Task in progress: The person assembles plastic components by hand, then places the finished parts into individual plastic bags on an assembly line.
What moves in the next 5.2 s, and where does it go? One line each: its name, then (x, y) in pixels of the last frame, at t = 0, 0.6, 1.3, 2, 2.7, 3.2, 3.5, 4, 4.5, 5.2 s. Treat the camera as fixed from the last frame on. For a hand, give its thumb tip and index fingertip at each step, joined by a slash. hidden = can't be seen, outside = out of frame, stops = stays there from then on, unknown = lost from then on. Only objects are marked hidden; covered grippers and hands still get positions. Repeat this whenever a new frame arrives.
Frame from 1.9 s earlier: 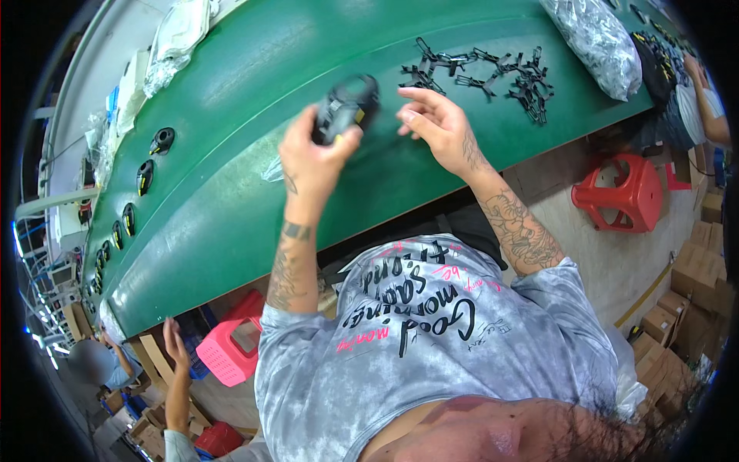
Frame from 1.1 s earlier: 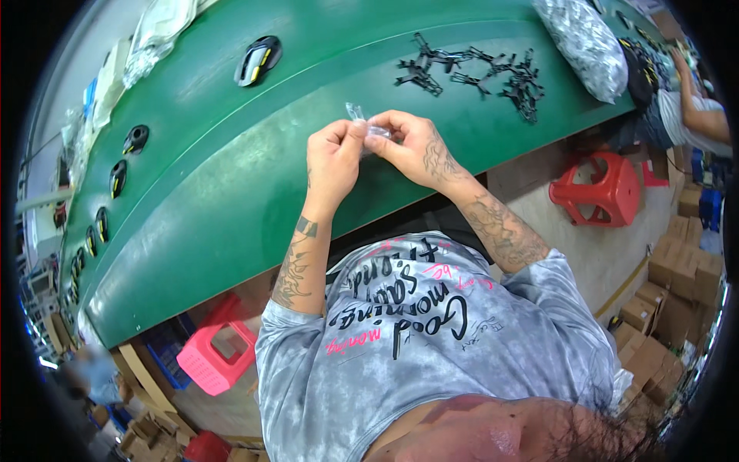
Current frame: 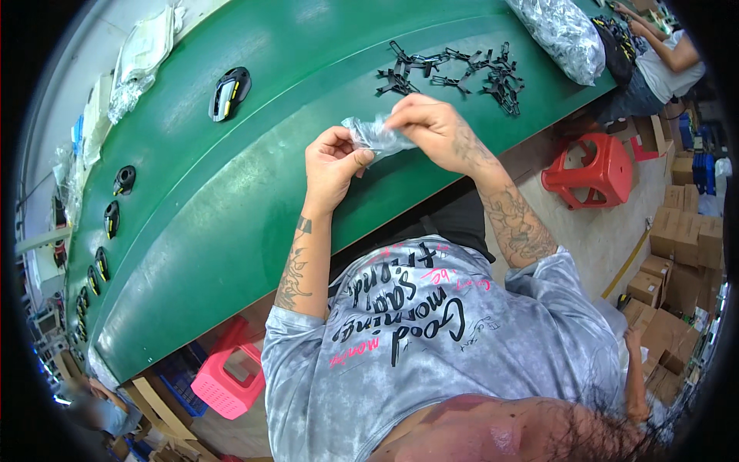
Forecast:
small clear plastic bag: (379, 135) (384, 141) (442, 142) (429, 81) (448, 25) outside outside (384, 17) (402, 74) (398, 65)
small clear plastic bag: hidden hidden hidden hidden hidden hidden hidden hidden outside (420, 14)
black Y-shaped plastic part: hidden hidden hidden hidden hidden hidden outside (408, 33) stops
left hand: (368, 148)/(362, 139) (370, 149)/(367, 146) (425, 115)/(418, 129) (396, 59)/(404, 76) (398, 8)/(398, 11) outside outside outside (398, 47)/(397, 42) (385, 23)/(383, 26)
right hand: (406, 123)/(393, 118) (385, 142)/(391, 137) (442, 149)/(445, 140) (470, 84)/(466, 56) (459, 48)/(459, 45) (526, 99)/(526, 88) (569, 83)/(569, 78) (573, 28)/(573, 32) outside (443, 6)/(439, 4)

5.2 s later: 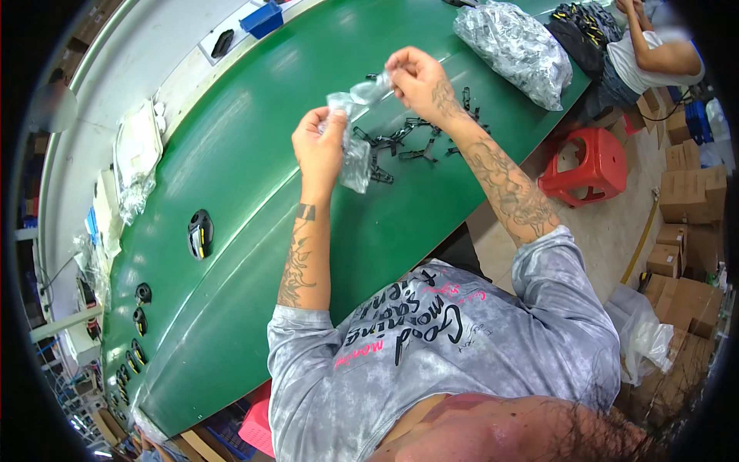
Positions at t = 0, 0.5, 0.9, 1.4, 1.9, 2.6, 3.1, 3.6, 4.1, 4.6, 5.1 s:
small clear plastic bag: (354, 164) (319, 236) (320, 231) (320, 195) (310, 216) (305, 217) (315, 231) (322, 195) (321, 214) (316, 192) (267, 130)
small clear plastic bag: (369, 89) (321, 74) (300, 91) (289, 134) (278, 144) (311, 64) (327, 37) (358, 126) (370, 172) (379, 85) hidden
small clear plastic bag: (338, 107) (290, 200) (300, 206) (322, 161) (312, 183) (290, 184) (298, 200) (296, 173) (316, 152) (350, 66) (372, 56)
left hand: (339, 111)/(339, 111) (292, 208)/(289, 201) (293, 208)/(290, 196) (301, 137)/(310, 147) (285, 149)/(309, 157) (273, 170)/(282, 170) (280, 191)/(281, 181) (279, 174)/(271, 169) (287, 163)/(288, 156) (297, 132)/(308, 140) (263, 88)/(238, 72)
right hand: (389, 74)/(386, 72) (339, 59)/(347, 66) (304, 76)/(309, 81) (306, 115)/(304, 118) (301, 146)/(310, 146) (321, 43)/(331, 42) (326, 39)/(336, 38) (328, 92)/(322, 87) (327, 140)/(349, 144) (366, 47)/(377, 57) (370, 28)/(383, 34)

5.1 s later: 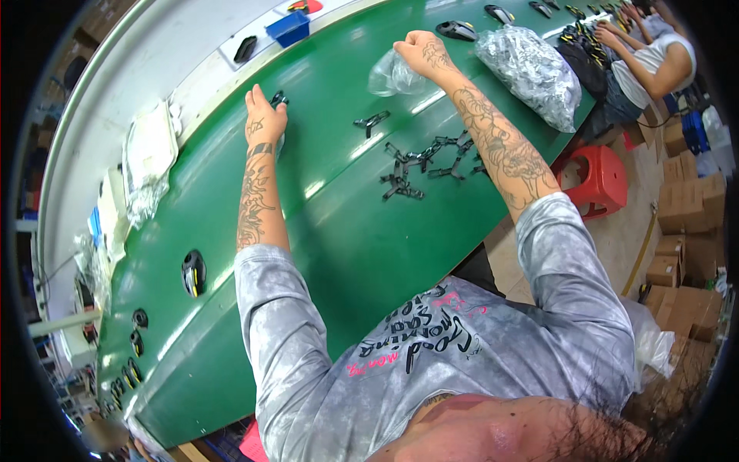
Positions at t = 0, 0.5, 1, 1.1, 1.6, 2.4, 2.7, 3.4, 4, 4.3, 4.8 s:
small clear plastic bag: (281, 146) (320, 198) (363, 165) (371, 149) (400, 128) (354, 176) (362, 191) (383, 228) (434, 184) (409, 186) (365, 189)
small clear plastic bag: (394, 75) (376, 85) (383, 89) (384, 98) (369, 81) (329, 119) hidden hidden hidden hidden hidden
small clear plastic bag: hidden hidden hidden hidden hidden hidden hidden hidden (468, 86) (416, 130) (339, 138)
black Y-shaped plastic part: (278, 100) (309, 129) stops
left hand: (278, 101)/(253, 83) (327, 142)/(310, 123) (361, 110)/(334, 94) (362, 100)/(349, 92) (364, 87)/(359, 89) (302, 154)/(317, 141) (367, 145)/(380, 133) (374, 203)/(368, 205) (442, 139)/(437, 125) (400, 129)/(401, 129) (341, 149)/(338, 159)
right hand: (394, 47)/(405, 54) (379, 67)/(382, 58) (360, 60)/(361, 53) (362, 68)/(362, 61) (368, 89)/(379, 86) (344, 119)/(345, 113) (372, 167)/(376, 159) (518, 44)/(520, 37) (502, 57)/(498, 58) (425, 103)/(424, 103) (375, 160)/(374, 159)

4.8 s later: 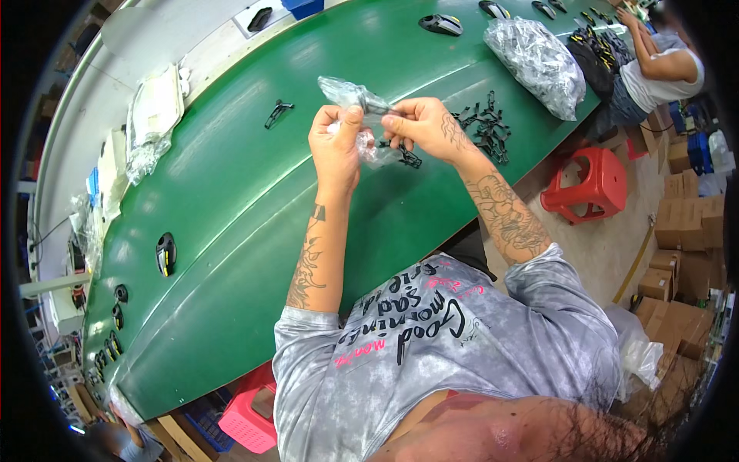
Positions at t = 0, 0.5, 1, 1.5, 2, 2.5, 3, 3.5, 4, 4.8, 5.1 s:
small clear plastic bag: (372, 148) (361, 156) (298, 174) (318, 166) (345, 157) (395, 175) (378, 193) (420, 173) (394, 182) (390, 159) (391, 154)
small clear plastic bag: (351, 96) (358, 49) (376, 10) (414, 57) (409, 40) hidden hidden hidden hidden hidden hidden
small clear plastic bag: hidden hidden hidden hidden hidden hidden hidden (482, 45) (413, 131) (377, 92) (365, 90)
black Y-shaped plastic part: (278, 111) (278, 111) (278, 111) (308, 113) (293, 125) (281, 135) stops
black Y-shaped plastic part: (372, 105) (377, 48) (389, 60) (400, 73) stops
left hand: (352, 106)/(348, 116) (338, 117)/(329, 130) (280, 138)/(268, 132) (301, 121)/(296, 101) (337, 112)/(341, 99) (389, 130)/(391, 116) (369, 148)/(370, 163) (415, 113)/(424, 103) (388, 122)/(387, 112) (380, 113)/(386, 116) (376, 106)/(382, 111)
right hand: (385, 121)/(383, 122) (394, 50)/(399, 58) (391, 16)/(395, 18) (409, 13)/(409, 14) (430, 27)/(430, 22) (506, 27)/(499, 20) (539, 39)/(539, 38) (522, 29)/(515, 17) (448, 97)/(446, 95) (403, 92)/(403, 102) (390, 98)/(392, 106)

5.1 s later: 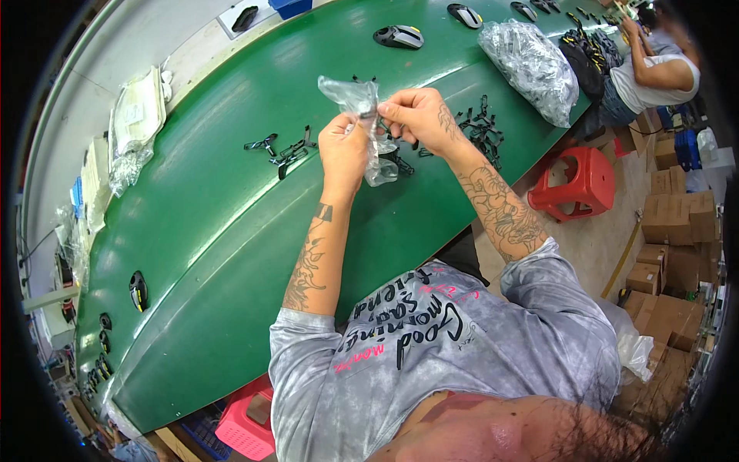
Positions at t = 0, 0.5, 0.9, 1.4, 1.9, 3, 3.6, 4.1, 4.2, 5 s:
small clear plastic bag: (380, 165) (359, 168) (321, 203) (337, 200) (347, 196) (360, 169) (314, 225) (365, 234) (375, 228) (355, 147)
small clear plastic bag: (352, 97) (359, 66) (368, 69) (375, 57) (378, 45) hidden hidden hidden hidden hidden
small clear plastic bag: hidden hidden hidden hidden hidden hidden hidden (538, 38) (502, 29) (343, 83)
black Y-shaped plastic part: (366, 107) (374, 57) hidden hidden hidden hidden (381, 111) stops
left hand: (364, 115)/(370, 119) (338, 129)/(338, 123) (300, 160)/(299, 154) (319, 153)/(318, 147) (332, 147)/(330, 140) (339, 158)/(333, 142) (290, 174)/(294, 179) (361, 175)/(362, 177) (384, 170)/(383, 162) (341, 98)/(338, 94)
right hand: (379, 107)/(381, 115) (381, 51)/(386, 55) (381, 18)/(385, 21) (387, 12)/(391, 16) (377, 17)/(383, 23) (401, 112)/(388, 109) (539, 39)/(543, 39) (541, 15)/(539, 16) (506, 9)/(502, 14) (377, 55)/(374, 63)

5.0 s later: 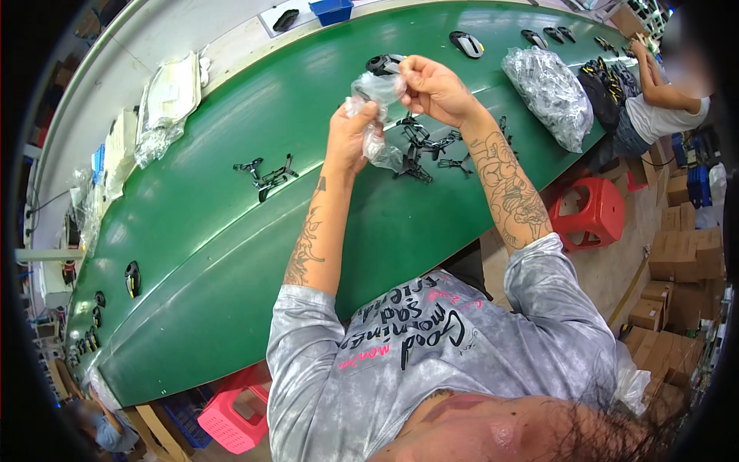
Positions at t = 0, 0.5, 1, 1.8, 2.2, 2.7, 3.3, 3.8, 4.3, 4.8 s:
small clear plastic bag: (382, 150) (333, 137) (337, 132) (365, 204) (329, 216) (354, 213) (433, 173) (386, 193) (382, 177) (370, 180)
small clear plastic bag: (379, 90) (376, 100) (355, 88) (327, 140) hidden hidden hidden hidden hidden hidden
small clear plastic bag: hidden hidden hidden hidden hidden hidden (473, 71) (394, 136) (403, 112) (392, 125)
black Y-shaped plastic part: hidden (372, 98) (362, 91) (318, 132) (300, 151) stops
left hand: (375, 103)/(372, 100) (359, 104)/(356, 106) (346, 100)/(353, 84) (300, 149)/(342, 139) (318, 184)/(311, 164) (342, 162)/(344, 171) (444, 117)/(445, 110) (390, 147)/(387, 132) (374, 128)/(371, 121) (384, 123)/(393, 117)
right hand: (412, 68)/(409, 75) (392, 99)/(391, 96) (373, 94)/(369, 86) (337, 175)/(336, 167) (517, 68)/(512, 59) (548, 70)/(552, 70) (513, 64)/(502, 45) (428, 107)/(413, 85) (431, 94)/(425, 92) (393, 115)/(389, 104)

